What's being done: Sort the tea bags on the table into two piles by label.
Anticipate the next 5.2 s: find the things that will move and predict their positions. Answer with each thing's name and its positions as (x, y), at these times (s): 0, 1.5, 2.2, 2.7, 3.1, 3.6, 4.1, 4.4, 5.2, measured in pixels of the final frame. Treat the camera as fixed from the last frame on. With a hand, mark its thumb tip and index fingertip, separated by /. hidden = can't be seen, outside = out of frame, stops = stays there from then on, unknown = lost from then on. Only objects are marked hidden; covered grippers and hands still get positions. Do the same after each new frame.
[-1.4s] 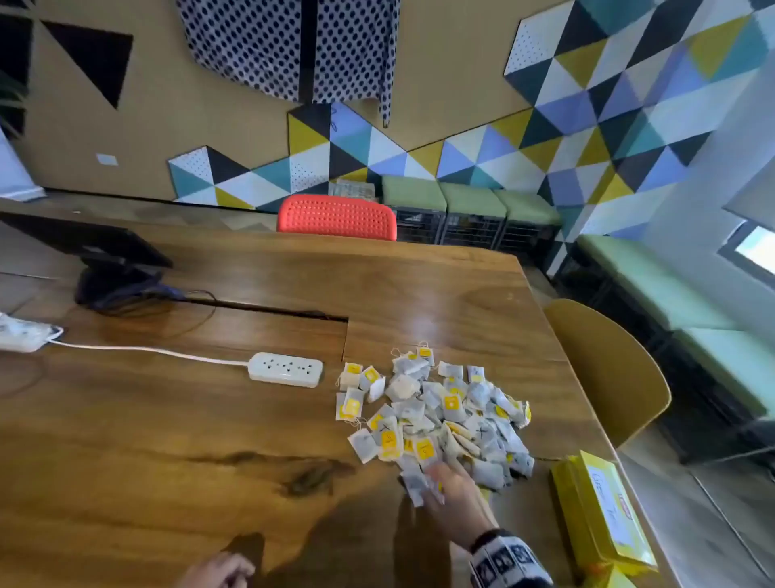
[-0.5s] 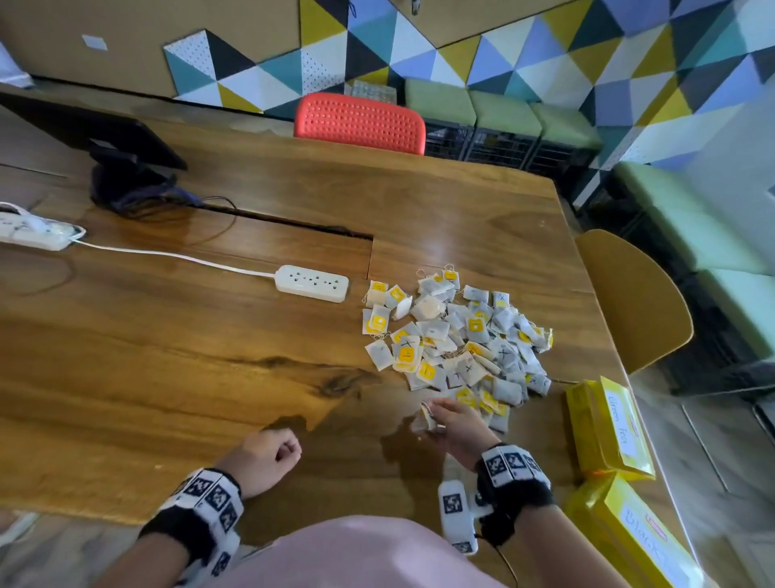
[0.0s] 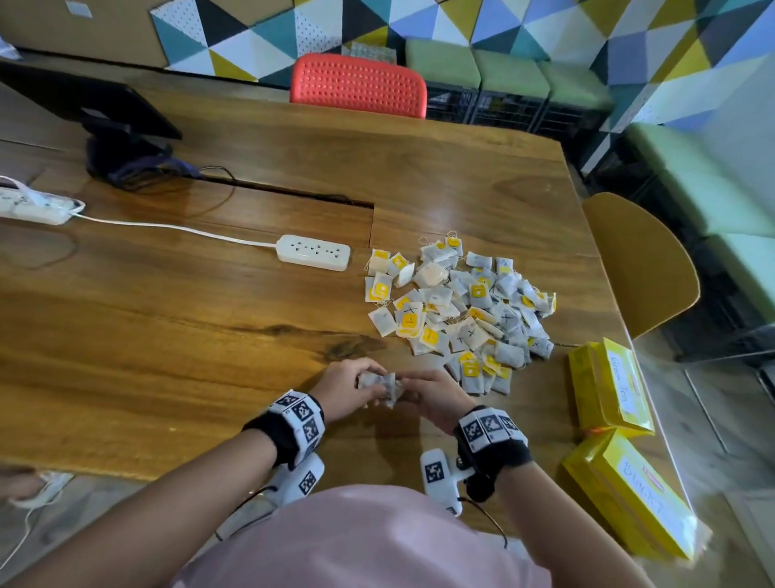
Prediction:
white tea bag: (379, 386) (323, 348) (318, 373) stops
grey tea bag with string: hidden (462, 368) (415, 381) (383, 377) (387, 394) (327, 348) hidden hidden hidden
tea bag with yellow tag: hidden hidden (433, 386) (424, 377) (391, 385) (342, 322) (344, 322) (333, 330) (323, 346)
white tea bag: hidden hidden hidden hidden hidden hidden hidden (469, 380) (414, 407)
tea bag with yellow tag: hidden hidden (494, 383) (494, 383) (494, 383) (490, 377) (484, 398) (481, 411) (474, 411)
tea bag with yellow tag: hidden hidden hidden hidden (448, 371) (448, 371) (442, 376) (426, 383) (426, 383)
left hand: (388, 388)/(386, 375) (309, 377)/(318, 357) (423, 387)/(421, 358) (372, 376)/(378, 358) (398, 395)/(393, 391) (344, 380)/(343, 345) (346, 367)/(354, 332) (348, 370)/(345, 331) (405, 405)/(397, 384)
right hand: (399, 386)/(387, 381) (458, 378)/(470, 362) (440, 371)/(423, 378) (435, 390)/(427, 382) (400, 404)/(399, 398) (470, 381)/(477, 368) (448, 382)/(445, 370) (473, 375)/(467, 372) (422, 403)/(422, 390)

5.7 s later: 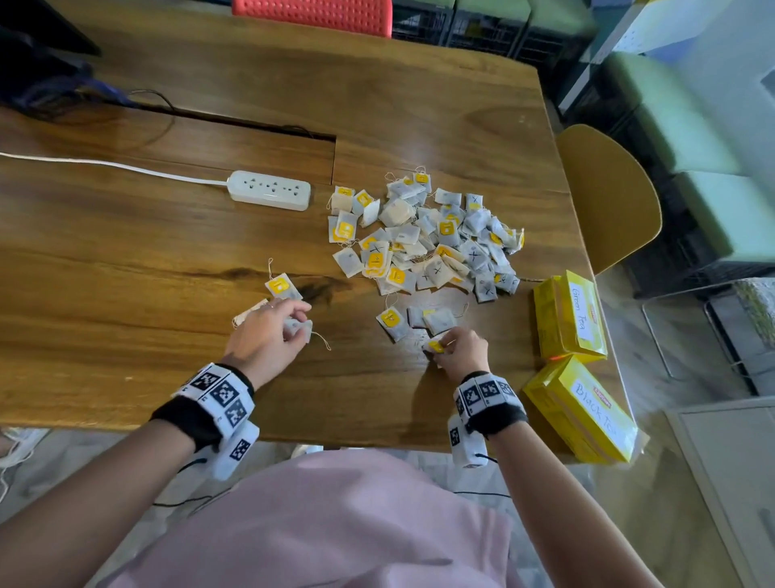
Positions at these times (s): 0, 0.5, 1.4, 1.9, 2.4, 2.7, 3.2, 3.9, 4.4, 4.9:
tea bag with yellow tag: (436, 346) (402, 329) (339, 319) (304, 325) hidden hidden hidden hidden hidden hidden
tea bag with yellow tag: (392, 323) (391, 322) (390, 320) (368, 327) (343, 320) (288, 303) (290, 299) hidden hidden hidden
white tea bag: (440, 320) (440, 320) (440, 320) (440, 320) (440, 320) (439, 319) (387, 324) (276, 299) (283, 299) hidden
tea bag with yellow TEA tag: hidden hidden hidden hidden hidden (421, 307) (421, 307) (380, 326) (332, 326) (381, 371)
left hand: (305, 327)/(310, 308) (381, 330)/(390, 312) (338, 328)/(329, 323) (329, 329)/(328, 310) (334, 320)/(331, 321) (279, 301)/(270, 295) (333, 317)/(335, 318) (276, 303)/(278, 283) (333, 328)/(333, 312) (383, 369)/(387, 365)
right hand: (433, 357)/(440, 346) (412, 326)/(390, 335) (394, 328)/(391, 322) (372, 324)/(376, 332) (376, 325)/(373, 319) (433, 329)/(445, 312) (399, 327)/(393, 321) (381, 331)/(377, 328) (364, 326)/(362, 318) (412, 331)/(409, 326)

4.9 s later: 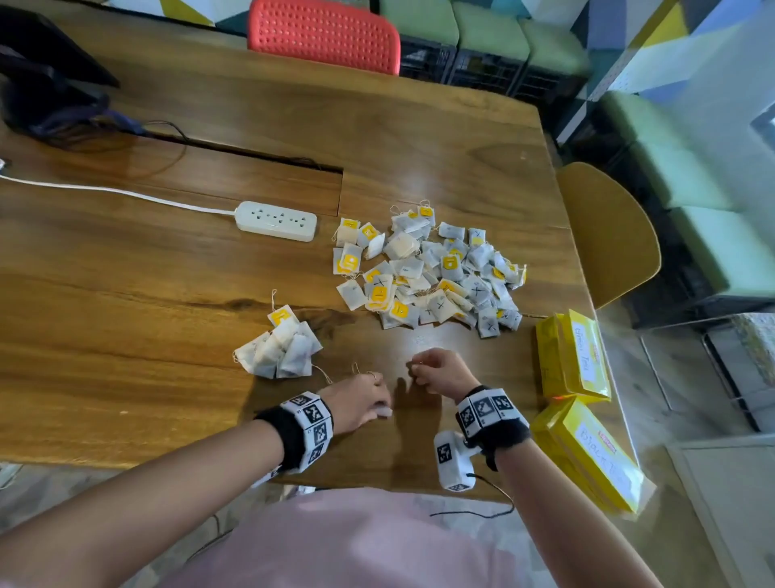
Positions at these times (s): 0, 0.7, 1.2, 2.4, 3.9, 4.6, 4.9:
tea bag marked X: hidden hidden hidden (474, 356) (423, 409) stops
tea bag marked X: hidden hidden hidden hidden (482, 325) (479, 327) (487, 354)
left hand: (385, 407)/(388, 402) (346, 387)/(354, 381) (341, 392)/(351, 386) (341, 410)/(356, 394) stops
right hand: (414, 367)/(412, 362) (437, 305)/(424, 304) (476, 316)/(471, 319) (468, 352)/(478, 336) (488, 328)/(484, 321) (484, 332)/(487, 331) (483, 344)/(483, 338)

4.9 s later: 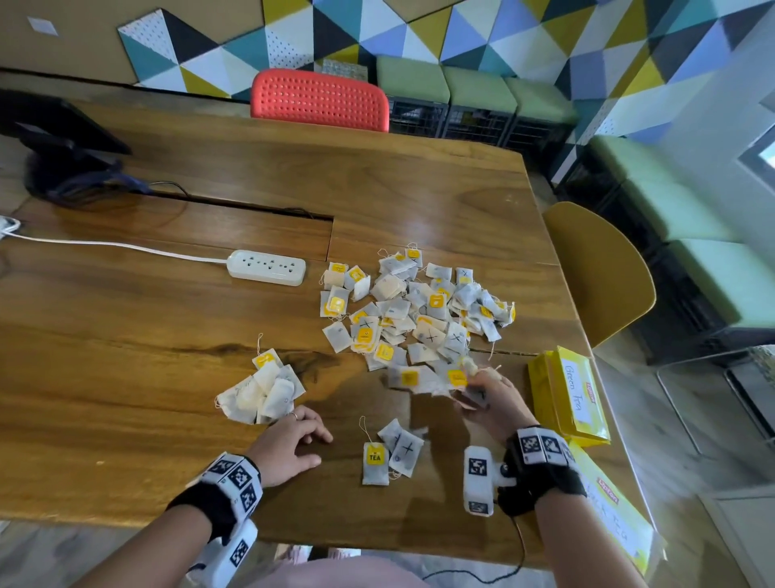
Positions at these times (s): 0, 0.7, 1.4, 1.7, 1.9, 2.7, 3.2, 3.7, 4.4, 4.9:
X-marked tea bag with yellow tag: (406, 378) (371, 389) (371, 389) (371, 389) (371, 389) (371, 389) (373, 394) (366, 418) (310, 424) (310, 424)
X-marked tea bag with yellow tag: hidden (417, 406) (385, 416) (378, 421) (389, 417) (384, 449) (384, 449) (384, 449) (384, 449) hidden
tea bag marked X: (472, 394) (433, 405) (434, 411) (440, 428) (445, 421) (414, 435) (414, 435) (414, 435) (414, 435) hidden
white tea bag: hidden hidden hidden (419, 406) (419, 406) (422, 406) (429, 412) (428, 407) (406, 395) (273, 383)
left hand: (321, 460)/(334, 442) (372, 405)/(378, 396) (384, 418)/(388, 396) (370, 412)/(386, 407) (382, 419)/(393, 406) (349, 412)/(361, 406) (367, 394)/(370, 380) (367, 411)/(372, 386) (358, 404)/(358, 391) (267, 384)/(272, 368)
right hand: (467, 383)/(467, 378) (420, 414)/(412, 402) (411, 419)/(409, 413) (437, 410)/(426, 403) (450, 408)/(428, 403) (444, 405)/(437, 397) (432, 401)/(432, 401) (430, 399)/(430, 388) (406, 390)/(409, 390) (366, 366)/(368, 362)

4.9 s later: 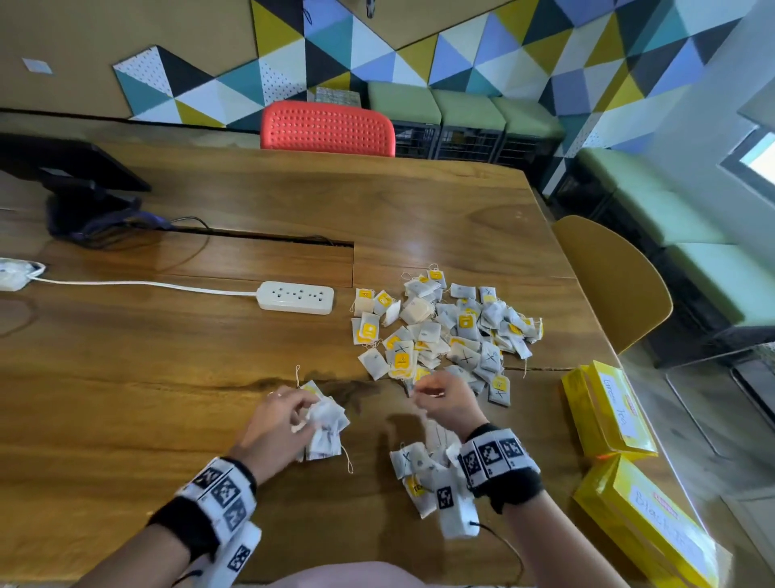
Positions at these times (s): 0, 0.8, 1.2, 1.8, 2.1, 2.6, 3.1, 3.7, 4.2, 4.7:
beige tea bag: hidden hidden (389, 402) (363, 386) (358, 403) (387, 418) (369, 409) (347, 398) hidden hidden
tea bag with yellow tag: hidden hidden hidden hidden hidden (361, 421) (375, 405) (323, 364) (329, 371) (393, 408)
grey tea bag marked X: hidden (410, 396) (419, 395) (411, 427) (404, 430) (399, 438) (402, 434) (430, 432) (431, 436) (437, 479)
left hand: (318, 420)/(323, 403) (358, 400)/(366, 387) (397, 419)/(385, 386) (358, 382)/(370, 372) (352, 395)/(370, 388) (383, 435)/(380, 422) (400, 442)/(392, 400) (339, 391)/(340, 358) (332, 379)/(345, 362) (388, 430)/(384, 392)
right hand: (412, 394)/(414, 390) (422, 387)/(417, 380) (410, 393)/(395, 396) (414, 420)/(407, 422) (412, 433)/(416, 427) (416, 407)/(400, 421) (407, 416)/(392, 423) (438, 424)/(426, 420) (439, 430)/(424, 430) (429, 428)/(436, 411)

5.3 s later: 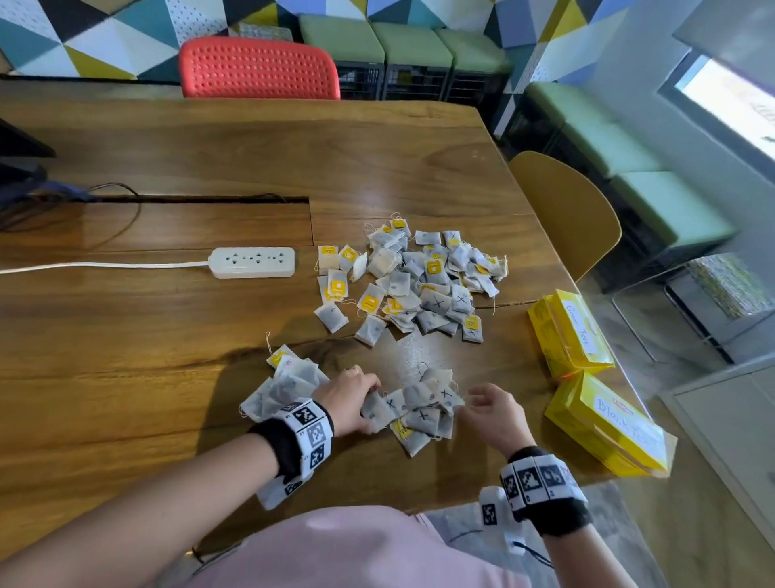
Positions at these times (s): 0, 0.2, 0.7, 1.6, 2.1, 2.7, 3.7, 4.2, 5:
X-marked tea bag with yellow tag: (472, 329) (472, 329) (472, 329) (472, 331) (473, 336) (481, 332) (482, 317) (479, 344) (479, 344)
tea bag with yellow tag: hidden hidden hidden hidden hidden hidden (415, 332) (433, 355) (312, 385)
left hand: (376, 427)/(379, 386) (399, 428)/(401, 400) (418, 429)/(420, 421) (375, 410)/(381, 387) (375, 420)/(379, 401) (412, 366)/(416, 347) (411, 339)/(421, 307) (421, 352)/(432, 338) (331, 380)/(343, 372)
right hand: (455, 405)/(468, 392) (439, 415)/(457, 390) (443, 419)/(453, 402) (465, 344)/(465, 327) (474, 346)/(479, 339) (492, 343)/(471, 326) (490, 318)/(477, 304) (445, 337)/(422, 344) (448, 364)/(442, 352)

